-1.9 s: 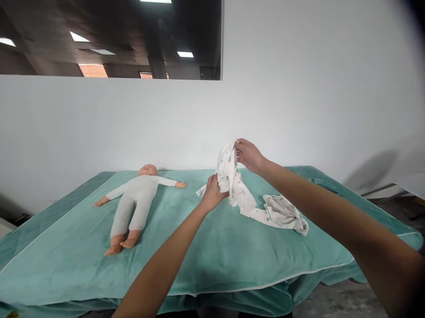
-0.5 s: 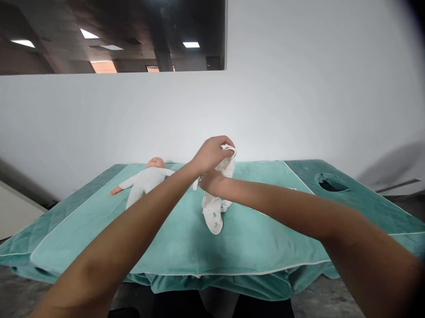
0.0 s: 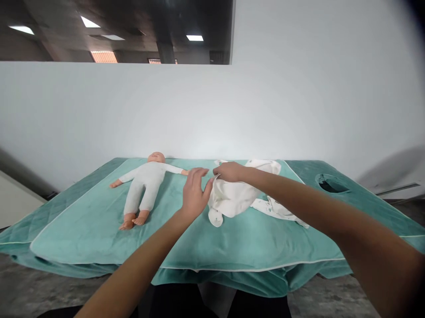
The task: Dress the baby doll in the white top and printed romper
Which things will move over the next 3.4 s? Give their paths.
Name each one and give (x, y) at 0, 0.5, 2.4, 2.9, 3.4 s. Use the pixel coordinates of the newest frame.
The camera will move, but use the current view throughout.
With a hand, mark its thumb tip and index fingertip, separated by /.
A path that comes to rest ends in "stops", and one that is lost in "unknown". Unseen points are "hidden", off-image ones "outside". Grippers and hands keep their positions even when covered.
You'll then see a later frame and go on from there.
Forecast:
white baby top: (234, 193) (221, 201) (214, 187) (213, 189) (212, 192)
printed romper: (280, 210) (280, 210) (280, 210) (289, 207) (296, 205)
left hand: (214, 181)/(214, 172) (199, 173)/(205, 171) (219, 202)/(220, 194) (225, 206)/(225, 208) unknown
right hand: (219, 177)/(216, 177) (231, 173)/(227, 172) (252, 181)/(254, 185) unknown

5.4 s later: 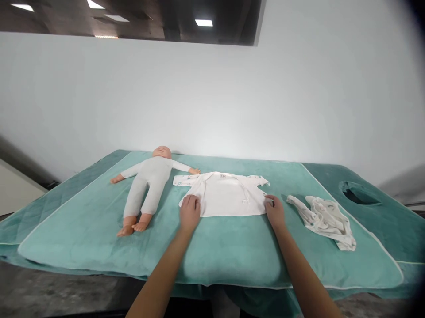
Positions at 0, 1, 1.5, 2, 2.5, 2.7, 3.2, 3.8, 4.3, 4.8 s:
left hand: (198, 202)/(201, 201) (200, 204)/(206, 200) (203, 203)/(206, 201) (202, 202)/(205, 198) (202, 203)/(204, 199) (202, 207)/(204, 203) (200, 208)/(202, 206) (199, 213)/(203, 206) (202, 216)/(207, 210) (217, 220)/(222, 217)

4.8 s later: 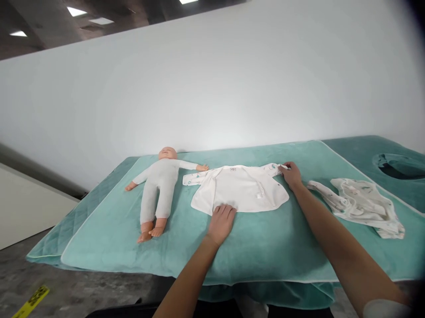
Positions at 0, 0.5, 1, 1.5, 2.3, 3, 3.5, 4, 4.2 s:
baby doll: (162, 176) (162, 176) (162, 176) (162, 176) (162, 176) (162, 176) (164, 179) (166, 178) (186, 178)
white baby top: (238, 188) (237, 189) (236, 189) (237, 188) (255, 195) stops
left hand: (232, 215)/(236, 211) (235, 215)/(235, 213) (235, 216)/(234, 213) (236, 215)/(232, 217) (229, 211)/(229, 216) unknown
right hand: (280, 167)/(282, 166) (281, 170)/(283, 167) (274, 206)/(269, 204) (285, 206)/(278, 207) (222, 193)/(227, 182) (201, 201)/(202, 189) (168, 161)/(170, 164) (168, 158)/(167, 159) (187, 157)/(185, 157)

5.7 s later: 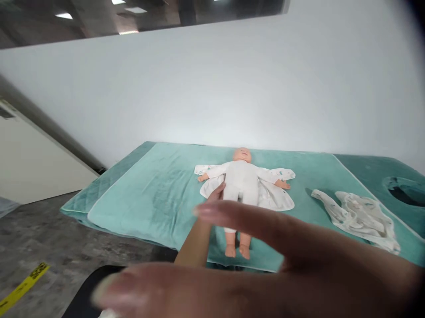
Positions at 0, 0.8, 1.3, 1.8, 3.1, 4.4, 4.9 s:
baby doll: hidden (244, 182) (244, 180) (245, 180) (253, 183) (251, 178) (245, 176)
white baby top: (264, 190) (264, 190) (264, 190) (242, 202) (243, 196) (228, 189) (253, 196)

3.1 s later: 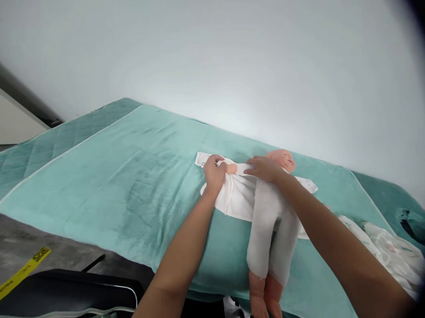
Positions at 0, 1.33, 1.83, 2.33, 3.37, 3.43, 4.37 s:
baby doll: (274, 196) (276, 190) (270, 187) (264, 189) (255, 188) (255, 188) (259, 191)
white baby top: (240, 196) (254, 196) (299, 212) (317, 215) (277, 201) (280, 203) (302, 195)
left hand: (223, 166)/(225, 162) (250, 169)/(246, 169) (263, 151)/(259, 152) (294, 176)/(291, 168) (281, 168)/(287, 169) (281, 167)/(285, 170) (289, 169)/(290, 171)
right hand: (245, 171)/(247, 168) (291, 182)/(282, 181) (279, 187)/(276, 184) (280, 181)/(269, 173) (286, 187)/(288, 191) (292, 185)/(291, 188) (303, 209)/(294, 196)

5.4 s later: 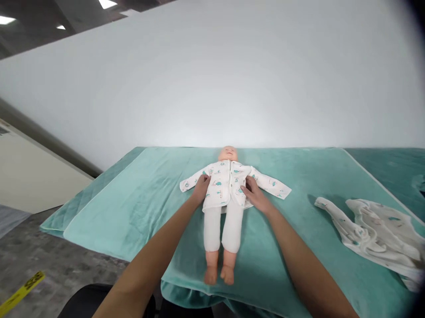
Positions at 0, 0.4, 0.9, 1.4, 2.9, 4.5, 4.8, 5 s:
printed romper: (380, 234) (380, 234) (380, 234) (380, 234) (380, 234) (206, 176) (223, 161) (219, 177)
left hand: (212, 175)/(211, 180) (206, 171)/(207, 172) (187, 184)/(188, 183) (183, 186)/(185, 183) (188, 198)/(183, 188) unknown
right hand: (241, 187)/(242, 175) (245, 182)/(247, 177) (265, 183)/(265, 179) (261, 181)/(263, 178) (270, 217)/(267, 206) (198, 149)/(210, 153) (240, 132)/(238, 144) (236, 182)/(246, 182)

